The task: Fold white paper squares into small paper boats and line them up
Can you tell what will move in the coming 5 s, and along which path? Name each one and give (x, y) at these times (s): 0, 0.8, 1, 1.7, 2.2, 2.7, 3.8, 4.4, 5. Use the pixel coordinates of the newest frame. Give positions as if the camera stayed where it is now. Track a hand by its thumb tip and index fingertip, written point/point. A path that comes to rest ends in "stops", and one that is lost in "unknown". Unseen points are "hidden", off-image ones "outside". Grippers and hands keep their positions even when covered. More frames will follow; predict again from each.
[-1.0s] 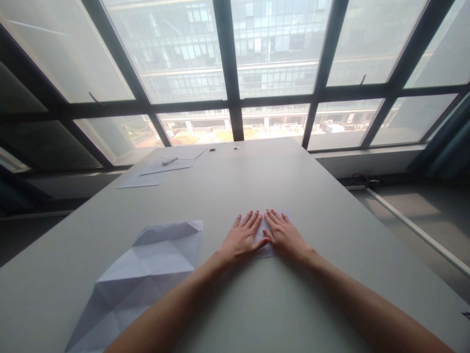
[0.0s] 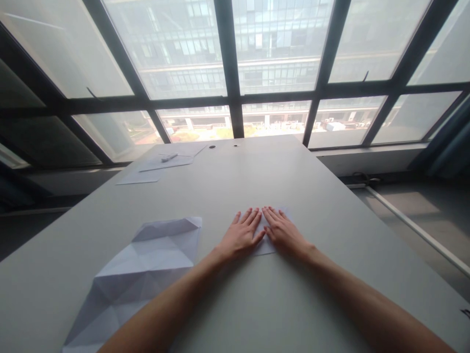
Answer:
right hand: (266, 229)/(262, 212) (278, 214)/(281, 197) (265, 226)/(262, 210) (271, 222)/(278, 205) (265, 227)/(260, 213) (267, 227)/(266, 211) (274, 215)/(268, 209) (270, 225)/(262, 224) (263, 230)/(255, 219)

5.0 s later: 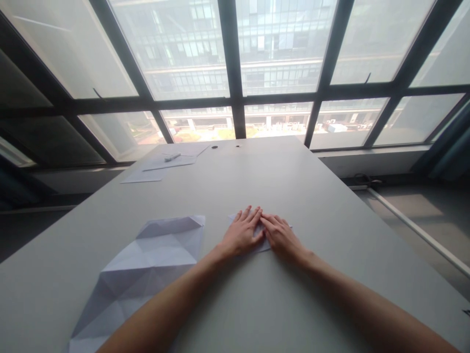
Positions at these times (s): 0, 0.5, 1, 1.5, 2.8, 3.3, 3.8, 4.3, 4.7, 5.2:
right hand: (265, 228)/(257, 217) (267, 226)/(276, 211) (262, 229)/(263, 212) (259, 232)/(258, 217) (262, 228)/(256, 222) stops

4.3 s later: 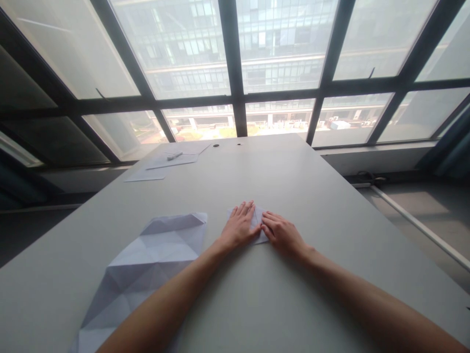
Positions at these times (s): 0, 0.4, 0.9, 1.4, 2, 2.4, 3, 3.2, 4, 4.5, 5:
right hand: (263, 227)/(258, 221) (263, 226)/(258, 220) (263, 227)/(258, 221) (263, 227)/(258, 220) (263, 226)/(258, 221) (263, 227)/(257, 220) (263, 227)/(258, 220) (263, 226)/(257, 220) (259, 230)/(258, 214) (260, 228)/(263, 213) (260, 228)/(262, 212)

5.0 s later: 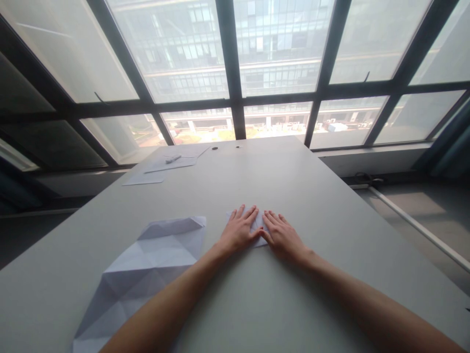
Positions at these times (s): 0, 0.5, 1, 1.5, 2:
right hand: (259, 231)/(261, 215) (259, 231)/(261, 213) (261, 231)/(269, 212) stops

